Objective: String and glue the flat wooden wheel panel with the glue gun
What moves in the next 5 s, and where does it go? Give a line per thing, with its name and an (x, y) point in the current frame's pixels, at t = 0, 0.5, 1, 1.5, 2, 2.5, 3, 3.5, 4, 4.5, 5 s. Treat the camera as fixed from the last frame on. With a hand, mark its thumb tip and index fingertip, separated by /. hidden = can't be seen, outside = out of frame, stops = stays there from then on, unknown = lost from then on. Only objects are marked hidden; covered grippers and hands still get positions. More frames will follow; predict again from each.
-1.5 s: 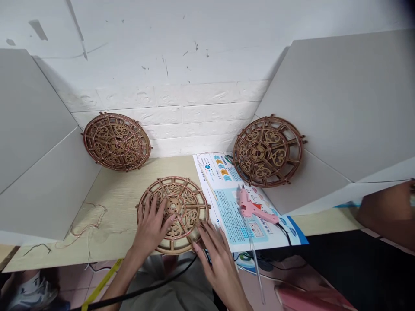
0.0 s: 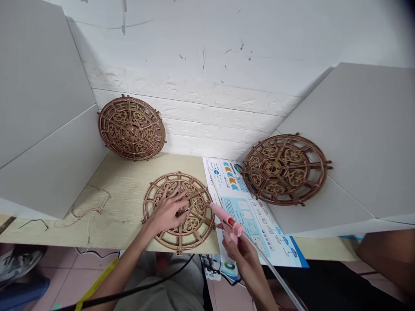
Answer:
pink hot glue gun: (230, 223) (215, 222) (217, 214) (217, 213) (217, 213) (218, 213) (228, 222) (247, 210) (251, 207) (256, 212) (256, 212)
right hand: (226, 233)/(223, 220) (214, 232)/(214, 237) (219, 220)/(229, 232) (219, 218)/(229, 231) (219, 218)/(227, 232) (219, 220)/(228, 233) (229, 239)/(227, 226) (256, 224)/(250, 206) (265, 224)/(255, 209) (198, 212)/(188, 205) (200, 215)/(188, 206)

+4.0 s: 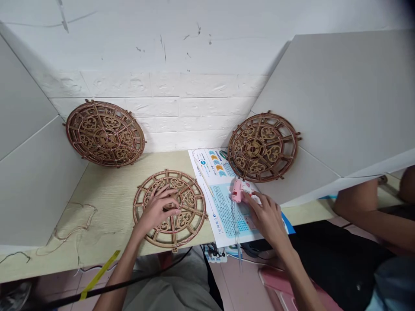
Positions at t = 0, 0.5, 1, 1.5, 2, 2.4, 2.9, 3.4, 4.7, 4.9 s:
right hand: (252, 205)/(242, 193) (189, 208)/(177, 203) (190, 210)/(178, 204) (191, 210)/(180, 205) (192, 211)/(179, 205) (193, 211)/(179, 205) (191, 211)/(180, 206) (186, 211)/(181, 208) (188, 209)/(182, 207) (187, 209)/(182, 207)

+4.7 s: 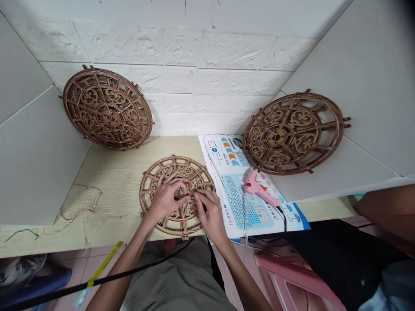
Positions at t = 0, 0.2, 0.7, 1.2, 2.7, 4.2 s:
left hand: (187, 197)/(185, 195) (186, 196)/(184, 195) (185, 195)/(182, 198) (185, 195)/(184, 197) (188, 195)/(192, 192) (189, 191)/(191, 188)

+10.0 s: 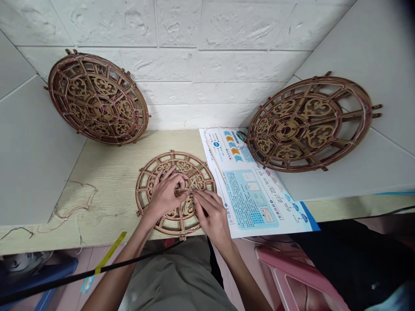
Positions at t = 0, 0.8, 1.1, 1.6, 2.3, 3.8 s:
left hand: (184, 192)/(182, 192) (183, 193)/(182, 192) (185, 192)/(180, 192) (185, 188)/(181, 191) (186, 188)/(181, 190) (172, 190)/(173, 186)
right hand: (196, 201)/(189, 194) (195, 199)/(188, 194) (195, 200)/(188, 196) (194, 201)/(187, 193) (195, 199)/(187, 194) (214, 241)/(208, 225)

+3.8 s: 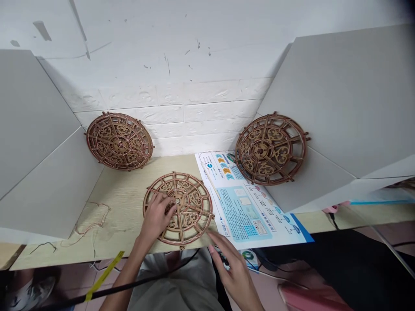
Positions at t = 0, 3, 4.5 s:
pink hot glue gun: (331, 209) hidden (220, 221)
left hand: (174, 205)/(175, 202) (181, 207)/(178, 213) (167, 207)/(168, 210)

